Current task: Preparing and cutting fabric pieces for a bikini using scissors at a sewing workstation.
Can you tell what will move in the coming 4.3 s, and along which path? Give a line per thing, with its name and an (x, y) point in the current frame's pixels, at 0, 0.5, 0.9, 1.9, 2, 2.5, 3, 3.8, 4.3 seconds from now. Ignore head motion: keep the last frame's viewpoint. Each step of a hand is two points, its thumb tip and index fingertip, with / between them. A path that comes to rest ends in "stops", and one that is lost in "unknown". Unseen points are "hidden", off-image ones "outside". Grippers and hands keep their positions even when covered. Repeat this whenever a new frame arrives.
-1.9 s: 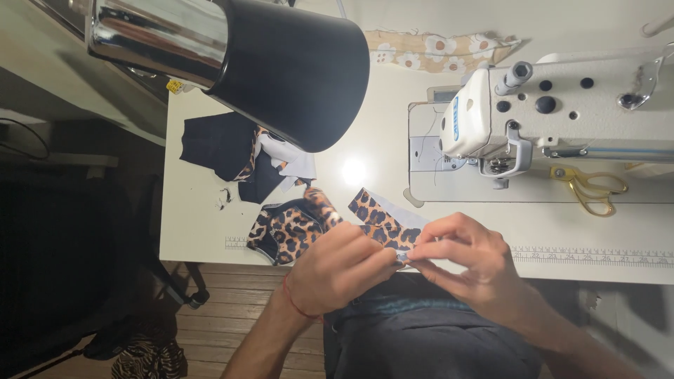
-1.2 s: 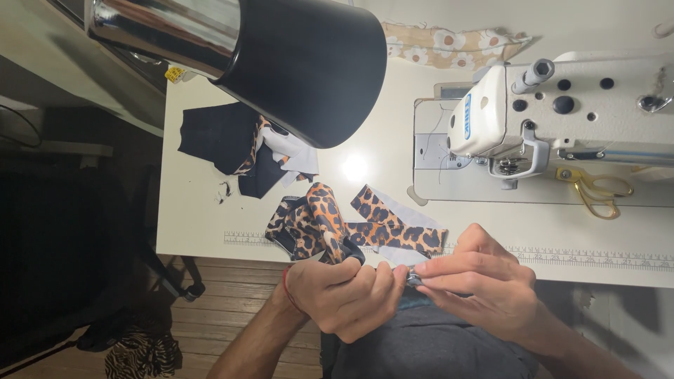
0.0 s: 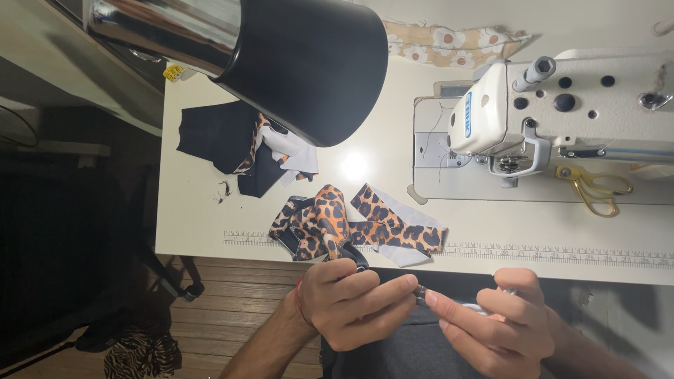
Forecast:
leopard-print bikini piece with black lining and strap: (318, 225) (319, 230) (320, 229) (330, 224) (334, 221) (316, 193) (327, 188) (357, 179) (390, 175)
left hand: (406, 303)/(405, 299) (398, 309)/(408, 303) (403, 294)/(413, 288) (421, 226)/(420, 216) (421, 241)/(415, 219) (319, 134)/(299, 100) (351, 106)/(341, 119) (361, 57)/(366, 73) (405, 197)/(417, 161)
right hand: (448, 313)/(453, 322) (435, 291)/(433, 290) (430, 287)/(427, 273) (426, 233)/(441, 198) (435, 225)/(443, 186) (561, 304)/(545, 296) outside (360, 197)/(371, 168) (425, 199)/(432, 194)

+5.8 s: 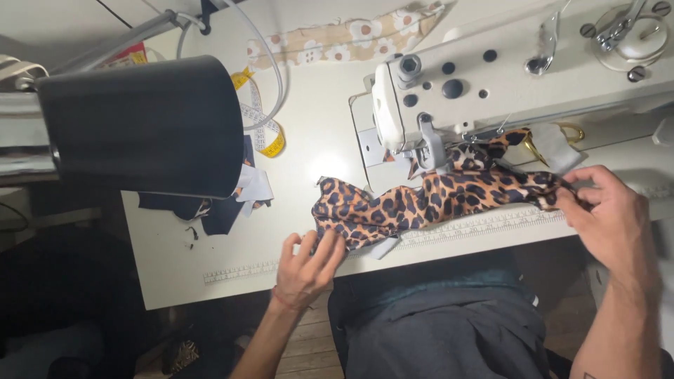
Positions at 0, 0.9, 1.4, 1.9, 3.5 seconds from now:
leopard-print bikini piece with black lining and strap: (432, 200) (445, 197) (437, 209) (495, 211) (553, 254)
left hand: (338, 242)/(339, 235) (337, 257)/(326, 229) (347, 245)/(333, 239) (489, 234)/(467, 221) (531, 351)/(516, 361)
right hand: (554, 195)/(562, 186) (365, 177)/(352, 160) (455, 176)/(453, 153) (497, 210)/(502, 191) (561, 158)/(564, 145)

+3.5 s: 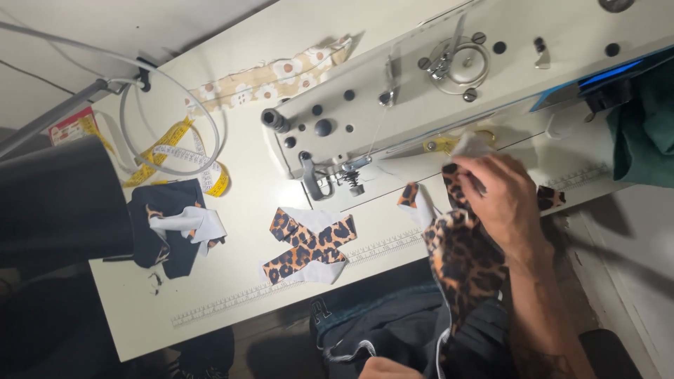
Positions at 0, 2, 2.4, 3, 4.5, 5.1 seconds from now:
leopard-print bikini piece with black lining and strap: (463, 263) outside (300, 373) (382, 354) (385, 308) (384, 295)
gold-handled scissors: (453, 143) (453, 143) (453, 143) (453, 143) (457, 303) (447, 270)
right hand: (472, 168)/(469, 157) (539, 246)/(525, 235) (481, 263)/(460, 251) (423, 285)/(419, 283) (472, 330)/(467, 347) (459, 317)/(418, 285)

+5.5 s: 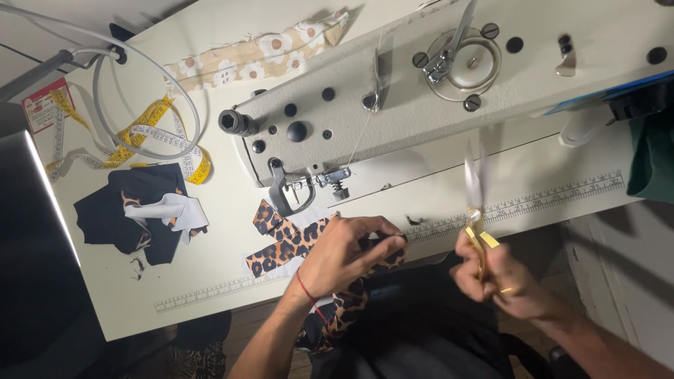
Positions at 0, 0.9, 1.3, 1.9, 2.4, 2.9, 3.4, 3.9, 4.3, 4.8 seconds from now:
leopard-print bikini piece with black lining and strap: (345, 303) (378, 290) (344, 324) (356, 322) (348, 322) (354, 306) (347, 309) (347, 310) (357, 314) (357, 307)
gold-handled scissors: (476, 221) (520, 253) (461, 280) (422, 294) (420, 283) (418, 270) (411, 274) (417, 269) (461, 241) (437, 215)
left hand: (403, 241)/(403, 245) (420, 304)/(406, 285) (400, 270)/(398, 268) (405, 272)/(402, 271) (401, 266)/(392, 269) (389, 241)/(378, 251) (385, 244)/(378, 251) (382, 244)/(373, 251) (385, 244)/(378, 239) (353, 249)/(365, 244)
right hand: (498, 258)/(483, 286) (429, 288)/(475, 273) (449, 326)/(442, 337) (415, 346)/(409, 330) (412, 342)/(422, 322) (412, 310)/(427, 303) (413, 316)/(424, 310) (416, 304)/(432, 302) (475, 279)/(469, 288) (446, 261)/(431, 248)

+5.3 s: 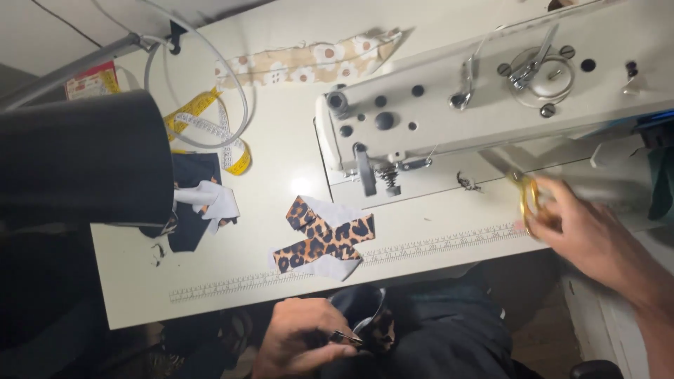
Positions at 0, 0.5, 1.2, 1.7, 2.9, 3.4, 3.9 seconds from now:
leopard-print bikini piece with black lining and strap: (369, 324) (317, 339) (381, 310) (474, 270) (506, 300) (522, 302) (503, 307)
leopard-print fabric strip with white back: (323, 238) (323, 238) (381, 226) (544, 273) (508, 285) (602, 309) (560, 359)
gold-handled scissors: (523, 189) (513, 161) stops
left hand: (361, 349)/(352, 343) outside (398, 292)/(391, 298) (483, 245)/(482, 240) (519, 294)/(524, 284) outside (560, 369)/(564, 327)
right hand: (522, 230)/(533, 186) (425, 234)/(417, 213) (415, 231)/(403, 226) (574, 264)/(557, 262) (511, 371)/(533, 352) outside (572, 369)/(593, 365)

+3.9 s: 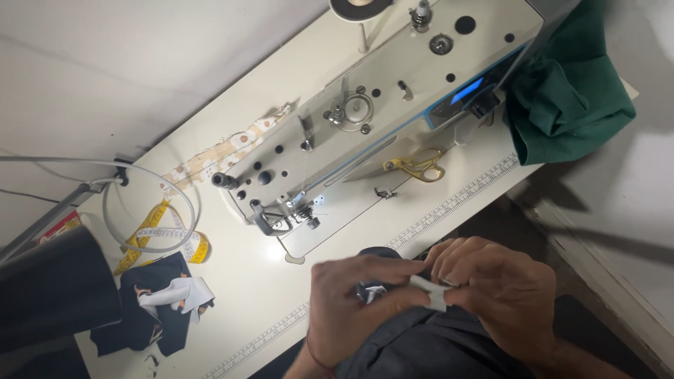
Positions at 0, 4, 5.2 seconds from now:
leopard-print bikini piece with black lining and strap: (379, 272) (140, 366) (286, 269)
leopard-print fabric strip with white back: (429, 292) outside (323, 271)
left hand: (429, 298)/(419, 267) outside (312, 281)/(303, 261)
right hand: (441, 296)/(452, 286) (340, 304)/(351, 294) (336, 254)/(342, 252)

